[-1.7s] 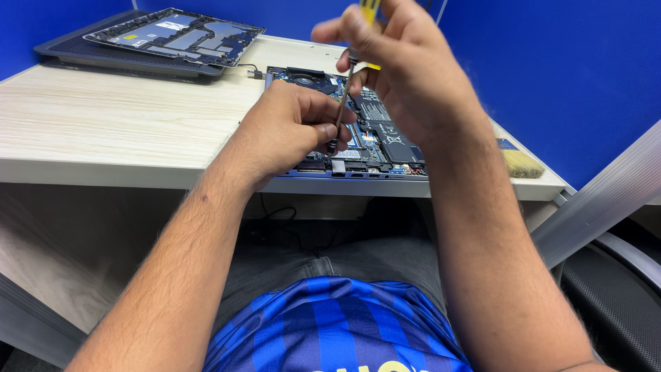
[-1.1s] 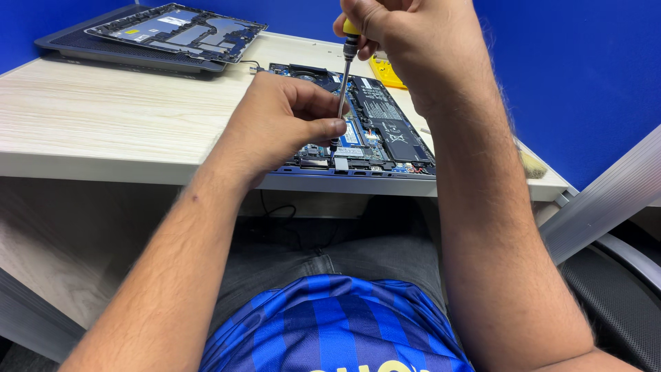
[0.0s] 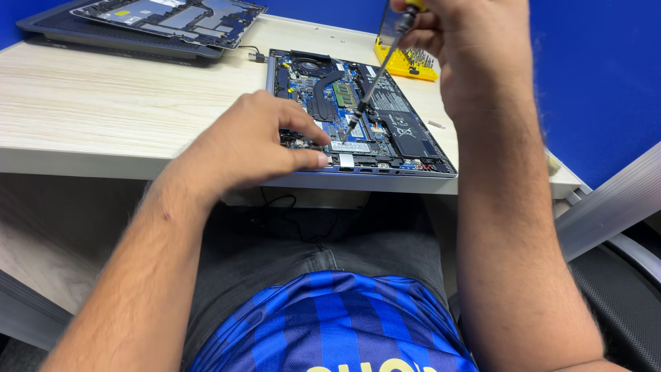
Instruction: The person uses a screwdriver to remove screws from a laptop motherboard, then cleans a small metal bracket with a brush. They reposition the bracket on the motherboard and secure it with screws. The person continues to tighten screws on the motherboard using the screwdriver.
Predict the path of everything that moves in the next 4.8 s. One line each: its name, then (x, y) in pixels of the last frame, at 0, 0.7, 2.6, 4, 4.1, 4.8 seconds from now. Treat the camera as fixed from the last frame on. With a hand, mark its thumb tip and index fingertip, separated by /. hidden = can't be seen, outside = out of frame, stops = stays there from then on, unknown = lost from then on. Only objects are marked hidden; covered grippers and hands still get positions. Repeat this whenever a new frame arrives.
yellow and black screwdriver: (405, 24) (409, 42) (385, 34) (385, 30) (385, 32) (380, 33)
left hand: (319, 164)/(323, 141) (328, 171)/(323, 153) (371, 92)/(380, 83) (367, 99)/(369, 89) (367, 98)/(371, 90) (372, 108)/(369, 97)
right hand: outside outside/(412, 13) outside outside outside outside

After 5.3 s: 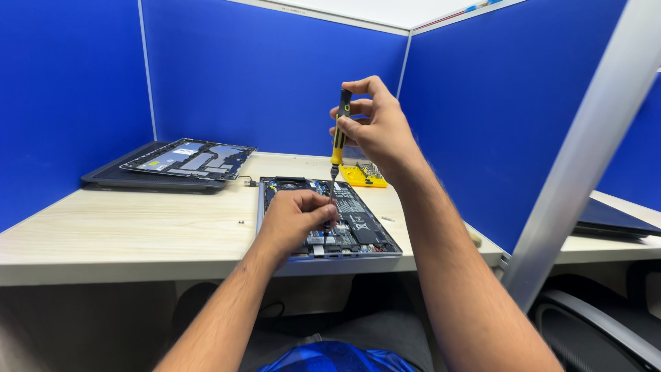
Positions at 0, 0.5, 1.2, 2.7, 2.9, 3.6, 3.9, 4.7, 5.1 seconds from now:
yellow and black screwdriver: (335, 169) (333, 165) (331, 165) (333, 165) (335, 167) (340, 168) (337, 170) (352, 161) (361, 167)
left hand: (332, 208)/(336, 209) (338, 214)/(336, 207) (336, 212)/(337, 208) (336, 210)/(335, 203) (336, 209)/(338, 200) (335, 214)/(336, 206) (337, 206)/(340, 196) (326, 245)/(316, 238) (326, 246)/(316, 238)
right hand: (339, 117)/(344, 90) (332, 113)/(335, 87) (329, 112)/(334, 83) (333, 115)/(341, 85) (321, 113)/(338, 78) (335, 133)/(349, 85) (337, 134)/(347, 86) (365, 126)/(378, 110) (376, 136)/(392, 114)

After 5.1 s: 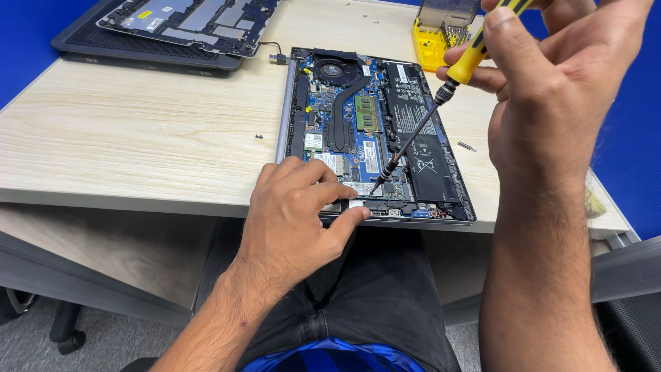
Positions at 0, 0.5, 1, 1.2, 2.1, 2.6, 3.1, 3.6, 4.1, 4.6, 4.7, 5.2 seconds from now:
yellow and black screwdriver: (446, 92) (444, 92) (459, 91) (463, 91) (463, 91) (465, 82) (432, 110) (432, 133) (467, 80) (536, 90) (542, 103) (566, 102)
left hand: (359, 214)/(346, 200) (372, 216)/(354, 192) (373, 200)/(356, 185) (372, 198)/(358, 188) (379, 196)/(373, 191) (366, 179)/(358, 185) (338, 155)/(339, 158) (328, 157)/(333, 156) (356, 123)/(358, 123) (397, 110)/(400, 108) (402, 118)/(404, 116) (406, 135)/(406, 131)
right hand: (504, 30)/outside (498, 30)/outside (520, 42)/(503, 34) (519, 45)/(502, 34) (524, 40)/(504, 28) (521, 25)/outside (477, 80)/(462, 83) (403, 137)/(397, 142) (449, 82)/(425, 94) (517, 78)/(478, 92) (523, 89)/(487, 103) (532, 95)/(504, 108)

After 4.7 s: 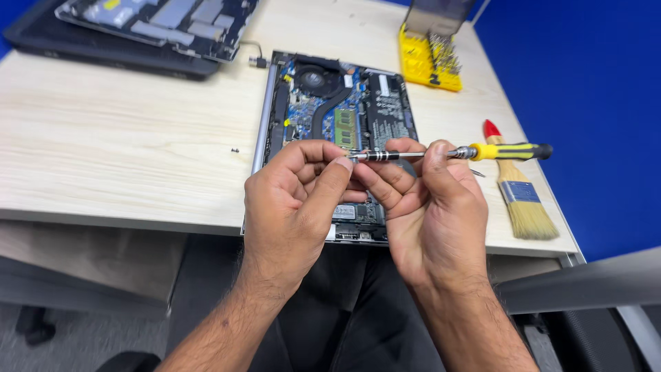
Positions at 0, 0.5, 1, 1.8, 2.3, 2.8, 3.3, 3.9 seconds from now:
yellow and black screwdriver: (463, 153) (479, 155) (460, 131) (426, 132) (428, 109) (434, 77) (436, 72) (407, 70)
left hand: (343, 163)/(347, 159) (347, 177)/(349, 172) (348, 154)/(350, 150) (327, 132)/(324, 131) (336, 115)/(335, 114) (344, 113)/(343, 115) (347, 116)/(341, 106) (348, 136)/(349, 133)
right hand: (447, 140)/(421, 148) (453, 147)/(432, 155) (440, 125)/(424, 133) (402, 124)/(395, 130) (406, 102)/(400, 109) (413, 78)/(406, 84) (413, 72)/(406, 79) (379, 97)/(379, 102)

